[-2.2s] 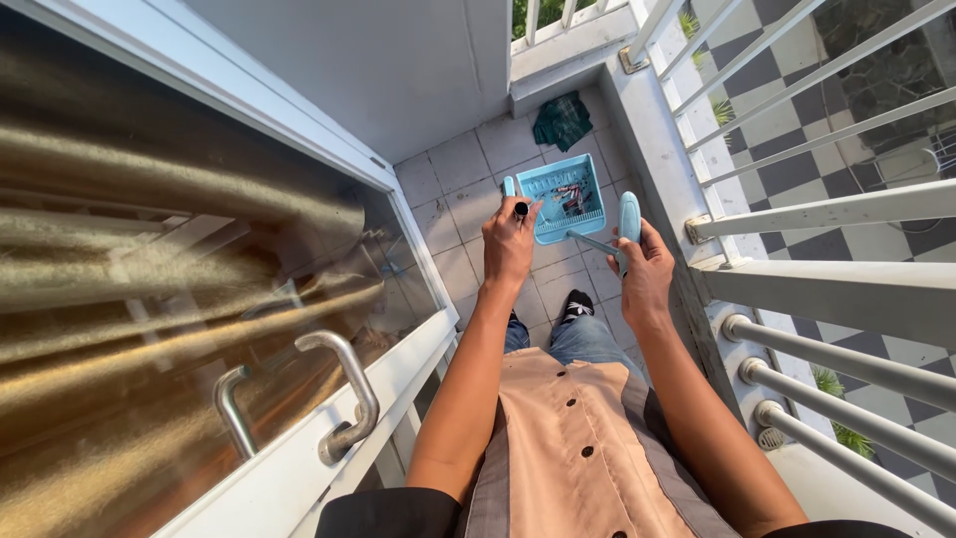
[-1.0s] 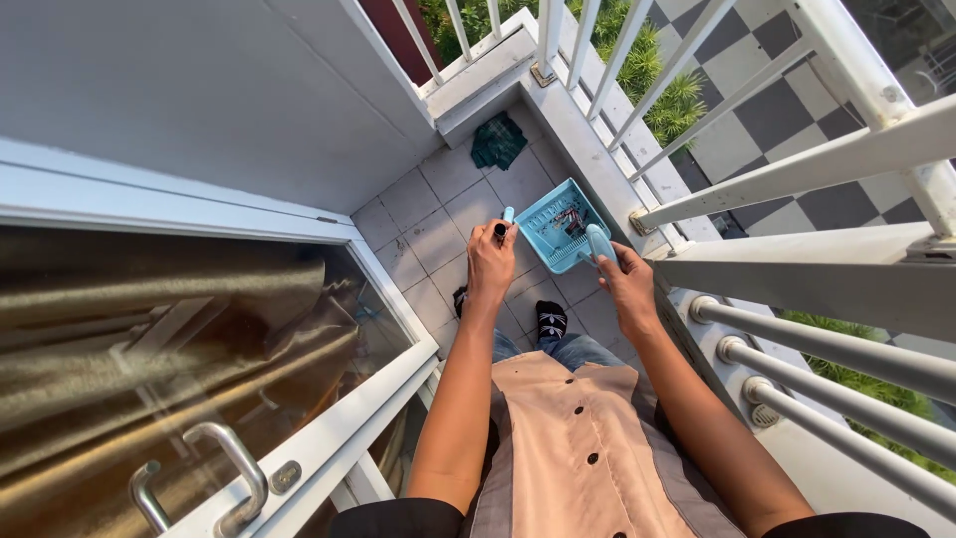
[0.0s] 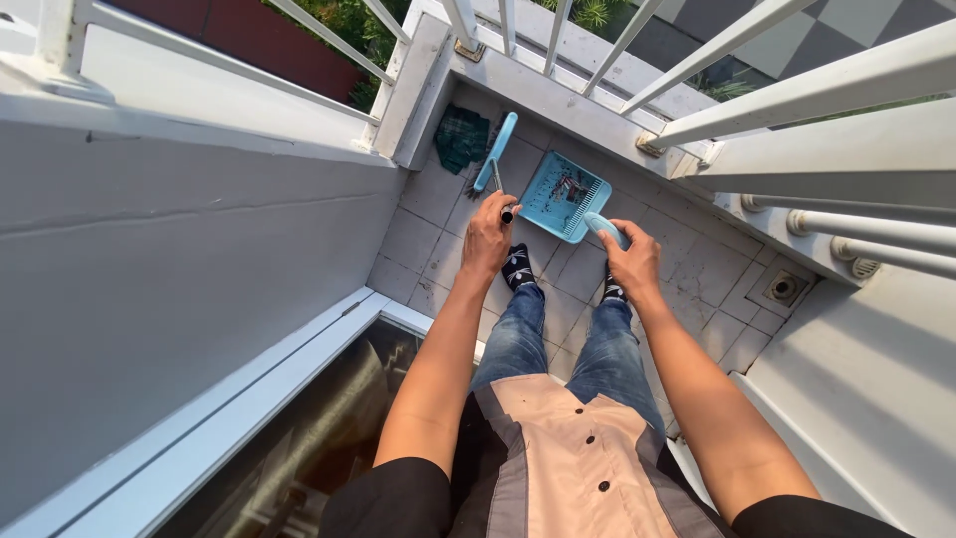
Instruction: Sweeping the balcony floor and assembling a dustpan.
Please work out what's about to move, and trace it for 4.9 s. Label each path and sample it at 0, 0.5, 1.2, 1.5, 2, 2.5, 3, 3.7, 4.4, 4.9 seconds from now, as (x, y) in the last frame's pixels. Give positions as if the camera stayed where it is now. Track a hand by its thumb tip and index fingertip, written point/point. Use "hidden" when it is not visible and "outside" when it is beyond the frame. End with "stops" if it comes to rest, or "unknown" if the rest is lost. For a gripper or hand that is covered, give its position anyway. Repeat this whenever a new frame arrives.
light blue broom with metal handle: (494, 161) (493, 148) (507, 157) (526, 169) (546, 176) (543, 197) (558, 232) (628, 262) (567, 215) (563, 170)
light blue long-handled dustpan: (566, 199) (561, 182) (567, 180) (570, 180) (576, 185) (584, 200) (612, 233) (697, 292) (648, 270) (632, 254)
left hand: (519, 208)/(511, 202) (508, 203)/(504, 199) (529, 226)/(529, 218) (546, 233)/(546, 228) (547, 232)/(548, 229) (523, 234)/(525, 233) (518, 239)/(523, 238) (616, 265)/(607, 258) (563, 250)/(557, 244) (544, 210)/(538, 204)
right hand: (600, 232)/(609, 223) (609, 219)/(617, 207) (598, 221)/(605, 208) (597, 221)/(604, 208) (601, 219)/(607, 206) (608, 227)/(619, 211) (659, 277)/(671, 265) (718, 342)/(726, 334) (640, 320)/(657, 310) (612, 300)/(629, 291)

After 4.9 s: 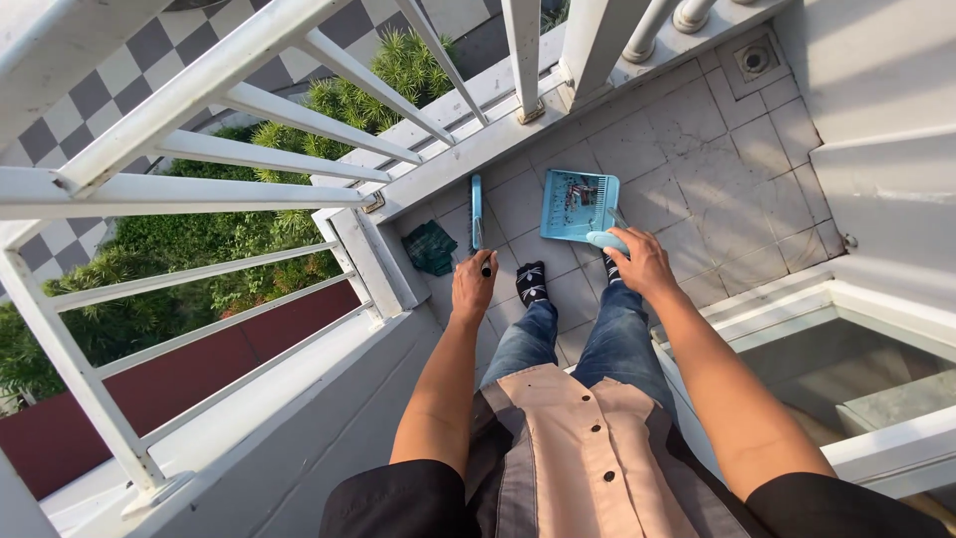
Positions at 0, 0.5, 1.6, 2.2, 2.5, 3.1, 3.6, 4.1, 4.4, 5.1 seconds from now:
light blue broom with metal handle: (476, 218) (495, 211) (558, 206) (505, 216) (479, 227) (506, 216) (562, 214) (595, 219) (668, 206) (781, 169)
light blue long-handled dustpan: (580, 208) (580, 206) (589, 205) (585, 207) (585, 205) (583, 203) (589, 207) (609, 216) (653, 230) (763, 199)
left hand: (494, 253)/(489, 252) (514, 254)/(511, 253) (542, 251)/(543, 249) (514, 261)/(512, 260) (507, 264)/(503, 266) (531, 269)/(530, 265) (557, 274)/(559, 268) (580, 257)/(579, 252) (652, 214)/(645, 212) (762, 139)/(737, 152)
right hand: (606, 249)/(610, 229) (601, 250)/(606, 230) (602, 244)/(603, 228) (601, 248)/(602, 230) (602, 245)/(602, 228) (596, 243)/(597, 227) (597, 249)/(598, 231) (673, 261)/(686, 238) (731, 257)/(745, 239) (812, 240)/(831, 220)

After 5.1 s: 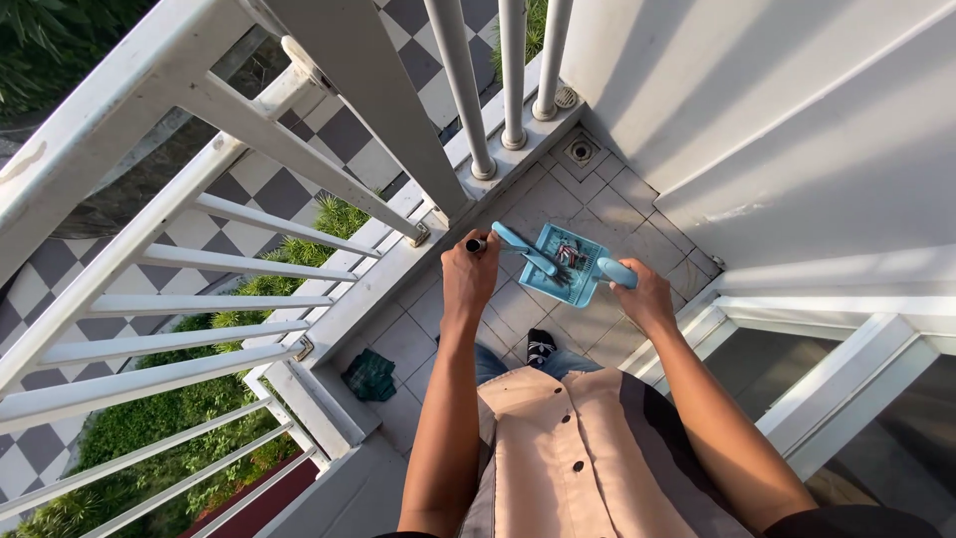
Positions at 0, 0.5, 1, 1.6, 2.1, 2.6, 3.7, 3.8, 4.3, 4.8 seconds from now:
light blue broom with metal handle: (523, 250) (506, 214) (457, 204) (450, 205) (460, 189) (473, 200) (501, 213) (502, 212) (526, 230) (521, 218)
light blue long-handled dustpan: (566, 265) (545, 246) (511, 241) (509, 220) (524, 220) (544, 219) (561, 217) (561, 221) stops
left hand: (495, 235)/(493, 246) (481, 206)/(478, 216) (442, 188)/(443, 196) (447, 196)/(446, 197) (471, 212)/(471, 211) (489, 220)/(484, 220) (529, 263)/(529, 258) (534, 260)/(533, 255) (551, 286)/(551, 278) (530, 253)/(528, 247)
right hand: (612, 284)/(619, 265) (593, 261)/(602, 244) (570, 253)/(577, 232) (555, 254)/(557, 230) (574, 256)/(581, 232) (597, 244)/(609, 224) (605, 227)/(607, 217) (600, 231)/(603, 220) (599, 239)/(603, 226) (613, 232)/(624, 209)

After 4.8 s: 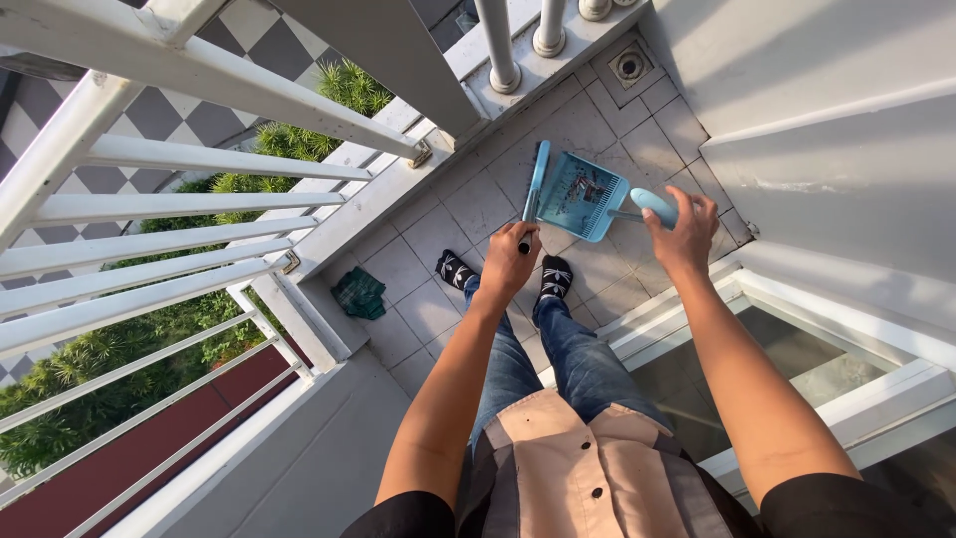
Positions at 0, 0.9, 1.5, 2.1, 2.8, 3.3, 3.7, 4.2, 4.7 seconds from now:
light blue broom with metal handle: (535, 188) (528, 142) (549, 126) (554, 145) (544, 146) (551, 145) (548, 141) (539, 139) (537, 132)
light blue long-handled dustpan: (583, 197) (558, 174) (558, 182) (561, 188) (559, 189) (556, 184) (558, 180) (555, 177) (554, 171)
left hand: (538, 235)/(537, 226) (510, 184)/(508, 174) (547, 132)/(545, 129) (554, 156)/(547, 150) (550, 156)/(543, 159) (550, 155)/(545, 152) (551, 149)/(547, 146) (546, 146)/(542, 141) (545, 142)/(544, 121)
right hand: (646, 217)/(667, 190) (626, 221)/(677, 205) (623, 183)/(624, 183) (604, 186)/(610, 186) (590, 178)/(596, 176) (594, 177)/(597, 180) (592, 175)/(594, 177) stops

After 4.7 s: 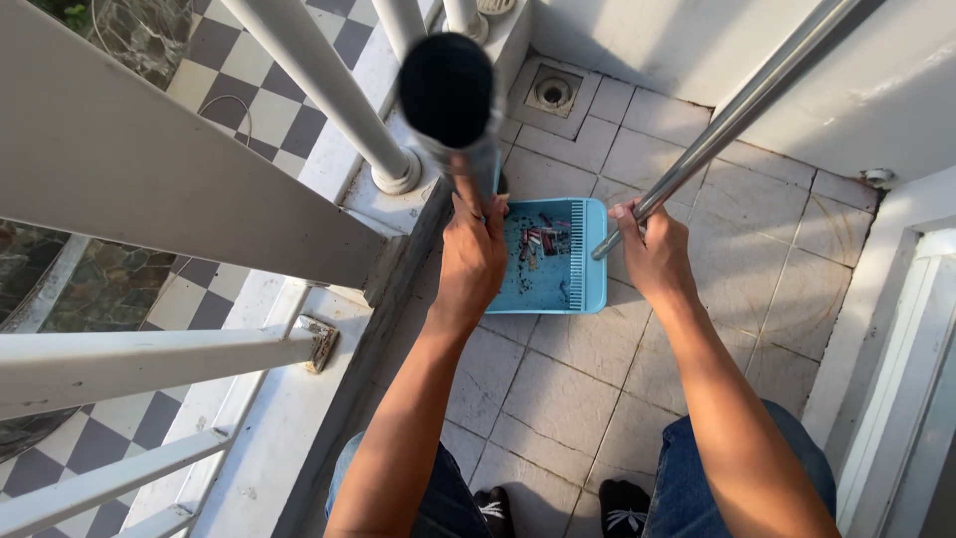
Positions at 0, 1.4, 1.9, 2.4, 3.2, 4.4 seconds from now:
light blue broom with metal handle: (478, 194) outside outside (417, 102) (375, 221) (340, 348)
light blue long-handled dustpan: (548, 256) (587, 35) outside (536, 74) (578, 50) (478, 131)
left hand: (505, 204)/(480, 168) outside (317, 139)/(328, 122) (439, 365)/(397, 325) (455, 469)/(456, 476) (386, 512)/(396, 518)
right hand: (618, 210)/(621, 213) outside (850, 97)/outside (918, 244)/outside outside outside

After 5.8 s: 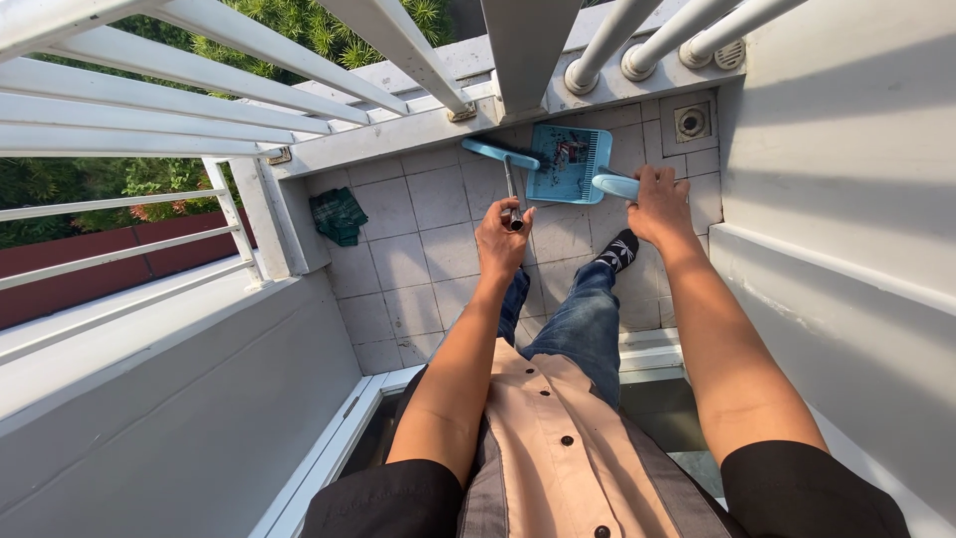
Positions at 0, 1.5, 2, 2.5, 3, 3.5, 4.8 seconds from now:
light blue broom with metal handle: (506, 160) (480, 191) (482, 206) (499, 209) (511, 210) (527, 209) (464, 238)
light blue long-handled dustpan: (569, 164) (555, 177) (559, 185) (560, 187) (560, 188) (565, 190) (536, 210)
left hand: (535, 213)/(519, 206) (536, 239)/(532, 237) (534, 257)/(520, 246) (551, 262)/(540, 249) (562, 261)/(551, 249) (573, 261)/(564, 249) (508, 287)/(506, 277)
right hand: (630, 205)/(638, 176) (635, 219)/(633, 206) (630, 226)/(630, 211) (636, 213)/(633, 191) (635, 214)/(633, 191) (635, 214)/(633, 195) (613, 228)/(611, 215)

